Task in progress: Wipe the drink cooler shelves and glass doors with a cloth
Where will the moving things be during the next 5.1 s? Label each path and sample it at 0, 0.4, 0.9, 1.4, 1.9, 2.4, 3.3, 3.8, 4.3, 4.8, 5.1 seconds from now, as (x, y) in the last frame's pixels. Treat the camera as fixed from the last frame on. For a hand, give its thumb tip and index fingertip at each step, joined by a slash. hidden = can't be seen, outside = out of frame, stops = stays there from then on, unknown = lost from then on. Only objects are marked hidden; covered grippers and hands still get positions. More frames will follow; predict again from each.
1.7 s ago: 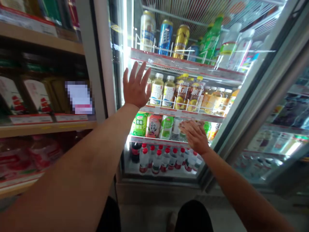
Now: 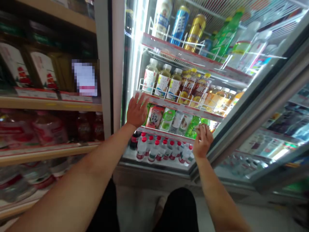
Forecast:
beige patterned cleaning cloth: (203, 130) (186, 126) (165, 133) (156, 135) (159, 130) (169, 136) (189, 143) (200, 143) (207, 134) (199, 121) (175, 121)
right hand: (198, 135)/(200, 127) (182, 132)/(180, 124) (160, 138)/(155, 130) (149, 143)/(144, 135) (153, 137)/(148, 128) (165, 139)/(160, 132) (186, 146)/(184, 138) (195, 145)/(200, 138) (202, 137)/(207, 128) (192, 123)/(195, 113) (173, 125)/(169, 116)

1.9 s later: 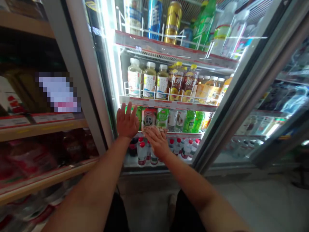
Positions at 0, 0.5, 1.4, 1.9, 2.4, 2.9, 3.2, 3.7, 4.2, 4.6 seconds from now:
beige patterned cleaning cloth: (155, 133) (167, 137) (188, 139) (199, 137) (204, 127) (193, 116) (169, 121) (162, 112) (167, 93) (164, 107)
right hand: (151, 141)/(143, 134) (164, 141)/(156, 135) (185, 143)/(183, 136) (195, 140)/(198, 132) (200, 131)/(203, 121) (187, 120)/(188, 109) (168, 125)/(162, 117) (157, 116)/(149, 107) (163, 100)/(157, 87) (161, 112)/(152, 103)

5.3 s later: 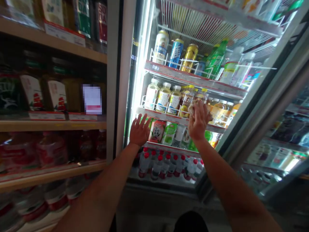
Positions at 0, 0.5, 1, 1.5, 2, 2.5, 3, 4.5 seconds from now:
beige patterned cleaning cloth: (199, 109) (215, 110) (213, 95) (200, 84) (184, 76) (191, 98) (202, 121) (173, 130)
right hand: (194, 114)/(196, 103) (210, 112)/(215, 101) (208, 99)/(212, 86) (195, 89)/(195, 76) (178, 86)/(180, 70) (185, 102)/(181, 92) (195, 124)/(193, 114) (167, 137)/(165, 126)

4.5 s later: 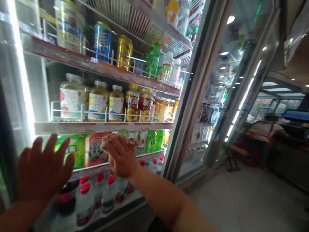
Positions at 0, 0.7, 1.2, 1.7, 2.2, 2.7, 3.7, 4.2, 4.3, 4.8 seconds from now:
beige patterned cleaning cloth: (119, 144) (110, 154) (109, 141) (107, 127) (114, 133) (125, 145) (80, 147) (88, 145) (90, 145) (97, 143)
left hand: (77, 156)/(71, 143) (101, 166)/(112, 151) unknown
right hand: (111, 156)/(104, 143) (147, 140)/(149, 128) (143, 140)/(149, 127) (147, 146)/(152, 127) (143, 150)/(150, 127) (144, 152)/(151, 129) unknown

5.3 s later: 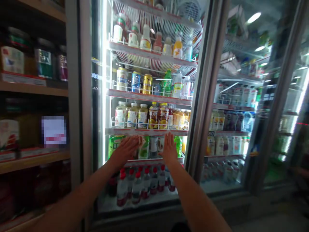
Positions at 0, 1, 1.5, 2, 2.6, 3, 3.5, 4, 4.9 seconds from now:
beige patterned cleaning cloth: (137, 142) (133, 127) (143, 135) (155, 142) (156, 118) (158, 121) (167, 146) (185, 131) (181, 147)
left hand: (128, 148)/(141, 142) (129, 140)/(139, 130) (137, 145)/(147, 138) (147, 146)/(157, 143) (152, 132)/(160, 125) (151, 133)/(161, 126) (163, 159)/(166, 147) (132, 162)/(133, 150) (121, 157)/(120, 147)
right hand: (160, 153)/(165, 134) (160, 152)/(164, 134) (159, 151)/(165, 134) (160, 152)/(165, 136) (160, 152)/(165, 136) (161, 155)/(165, 144) (165, 150)/(167, 143) (187, 132)/(186, 125) (178, 152)/(178, 143)

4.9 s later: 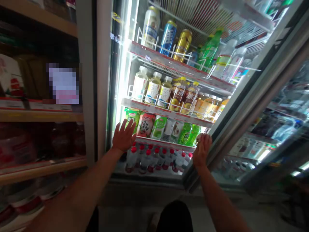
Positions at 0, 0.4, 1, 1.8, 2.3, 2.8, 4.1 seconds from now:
beige patterned cleaning cloth: (204, 139) (193, 143) (179, 134) (155, 131) (152, 124) (155, 136) (188, 154)
right hand: (199, 143)/(202, 134) (189, 147)/(192, 138) (176, 141)/(173, 132) (155, 137)/(147, 130) (152, 134)/(144, 124) (154, 146)/(147, 138) (186, 162)/(184, 154)

